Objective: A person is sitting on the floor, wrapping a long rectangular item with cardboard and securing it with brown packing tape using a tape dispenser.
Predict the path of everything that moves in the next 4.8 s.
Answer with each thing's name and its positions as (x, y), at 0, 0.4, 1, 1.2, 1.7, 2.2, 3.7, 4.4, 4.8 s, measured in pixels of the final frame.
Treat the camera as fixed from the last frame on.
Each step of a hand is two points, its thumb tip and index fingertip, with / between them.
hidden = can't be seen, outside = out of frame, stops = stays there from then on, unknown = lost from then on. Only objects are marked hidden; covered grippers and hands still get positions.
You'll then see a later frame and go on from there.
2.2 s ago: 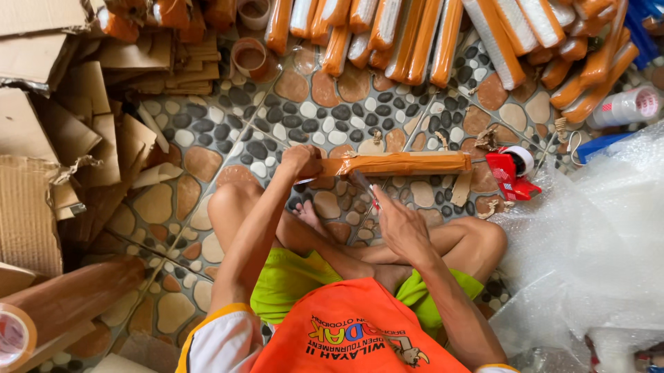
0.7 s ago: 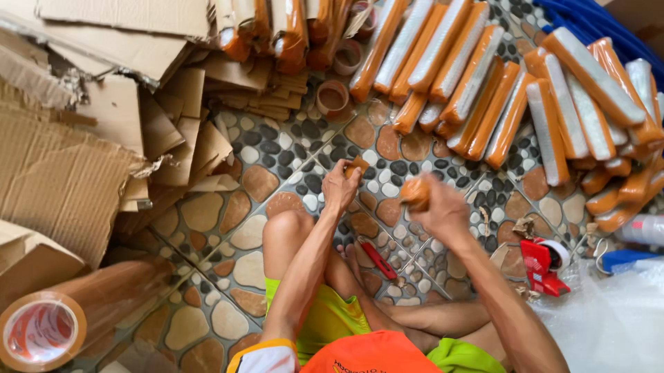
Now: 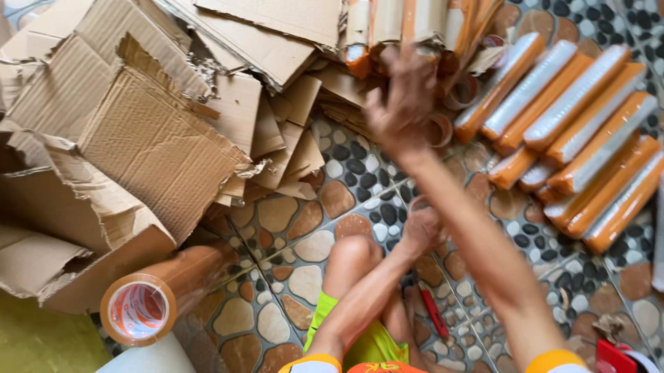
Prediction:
brown packing tape roll: (423, 210) (422, 210) (392, 203) (401, 204) stops
creased cardboard wrapping sheet: (234, 119) (241, 127) (511, 269) (486, 288) (493, 293) (502, 303) (485, 284) (512, 303) (507, 300)
long orange and white wrapped item: (626, 204) (626, 204) (626, 204) (626, 204) (626, 204) (626, 204) (622, 209) (468, 289) (473, 286)
left hand: (451, 220)/(445, 211) (386, 191)/(375, 172) (420, 231)/(427, 193) (456, 288)/(492, 290) (448, 291)/(452, 264) (460, 301)/(489, 283) (439, 285)/(432, 271) (480, 332)/(482, 319) (495, 323)/(497, 305)
right hand: (374, 95)/(379, 63) (249, 144)/(256, 148) (588, 345)/(584, 341) (559, 342)/(557, 339) (499, 327)/(502, 319) (505, 341)/(533, 315) (632, 239)/(646, 243) (512, 354)/(513, 322) (504, 322)/(496, 313)

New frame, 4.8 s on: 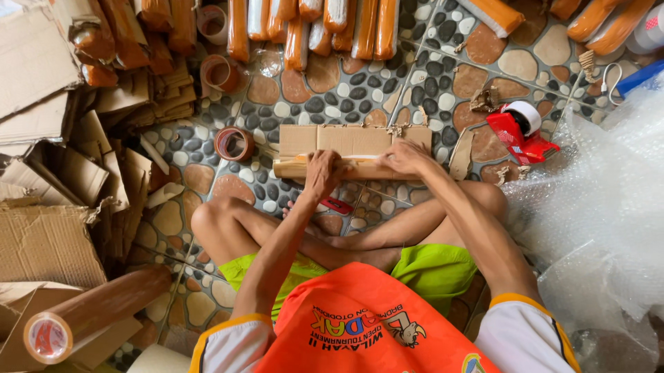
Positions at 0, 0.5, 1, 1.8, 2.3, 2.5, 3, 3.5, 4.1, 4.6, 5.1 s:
brown packing tape roll: (233, 144) (233, 144) (233, 144) (233, 144) (233, 144) (233, 144) (233, 144) (233, 144) (235, 147) (379, 166) (363, 169)
creased cardboard wrapping sheet: (355, 150) (355, 144) (354, 148) (356, 152) (356, 150) (357, 147) (344, 166) (323, 90) (166, 47) (329, 133) (344, 142)
left hand: (354, 174)/(344, 161) (347, 163)/(350, 148) (349, 153)/(348, 147) (363, 170)/(351, 145) (362, 172)/(350, 144) (363, 170)/(355, 138) (347, 188)/(347, 162) (355, 116)/(339, 112) (197, 132)/(157, 115) (328, 137)/(323, 124) (343, 157)/(340, 137)
right hand: (373, 168)/(374, 166) (371, 138)/(370, 124) (346, 141)/(363, 143) (386, 139)/(387, 128) (412, 141)/(431, 118) (383, 170)/(403, 137) (402, 187)/(394, 156) (330, 200)/(358, 185) (229, 142)/(252, 158) (364, 186)/(389, 177) (363, 180)/(375, 148)

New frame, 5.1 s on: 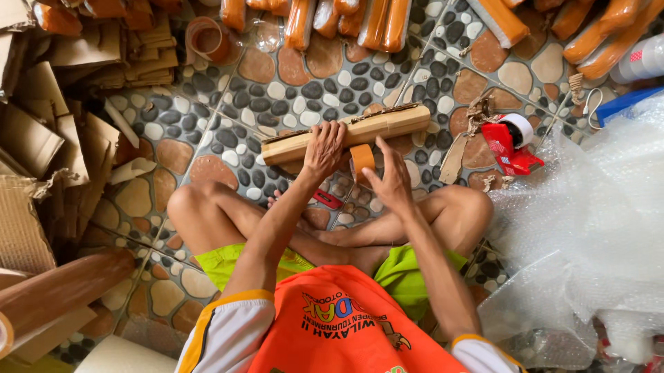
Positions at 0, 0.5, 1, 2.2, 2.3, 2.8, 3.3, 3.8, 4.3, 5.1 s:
brown packing tape roll: (362, 164) (362, 164) (362, 164) (367, 165) (367, 169) (367, 165) (358, 135) (382, 186) (324, 171) (398, 147)
creased cardboard wrapping sheet: (347, 134) (343, 135) (343, 135) (348, 140) (347, 144) (349, 137) (343, 125) (369, 183) (315, 143) (319, 138)
left hand: (343, 149)/(343, 128) (345, 147)/(342, 125) (348, 147)/(343, 123) (365, 174)/(346, 132) (366, 174)/(347, 134) (369, 169)/(347, 132) (339, 135)/(343, 104) (363, 184)/(371, 206) (344, 159)/(332, 133) (353, 158)/(348, 132)
right hand: (363, 175)/(378, 144) (367, 172)/(368, 141) (373, 167)/(373, 141) (344, 121)/(350, 117) (343, 129)/(347, 121) (345, 134)/(356, 128) (352, 152)/(362, 156) (370, 191)/(375, 200) (316, 179)/(319, 177) (378, 151)/(396, 152)

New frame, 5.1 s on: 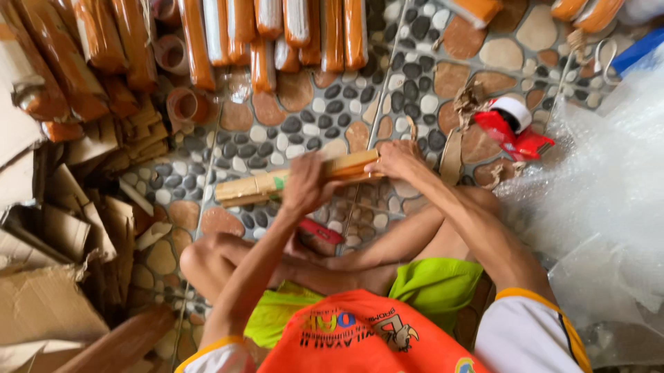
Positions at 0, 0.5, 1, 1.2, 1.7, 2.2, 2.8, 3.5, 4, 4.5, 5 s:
brown packing tape roll: (386, 163) (446, 207) (285, 193) (362, 209) (340, 200) (373, 205) (300, 196) (336, 204) (289, 222) (287, 203) (284, 207)
creased cardboard wrapping sheet: (301, 178) (325, 190) (239, 164) (257, 184) (255, 171) (317, 178) (232, 178) (254, 167) (398, 137) (376, 144) (376, 147)
left hand: (338, 188)/(327, 164) (366, 225)/(358, 151) (216, 187)/(253, 163) (183, 195)/(216, 175) (320, 223)/(317, 183) (335, 213)/(324, 152) (187, 172)/(145, 151) (297, 170)/(271, 175) (338, 212)/(324, 179) (308, 196)/(288, 196) (308, 196)/(282, 195)
right hand: (364, 175)/(385, 168) (417, 214)/(440, 214) (266, 210)/(282, 201) (336, 220)/(357, 217) (321, 207)/(347, 212) (342, 207)/(361, 217) (280, 214)/(296, 202) (314, 217)/(341, 218) (361, 162)/(380, 156) (359, 149)/(402, 150) (322, 231)/(314, 222)

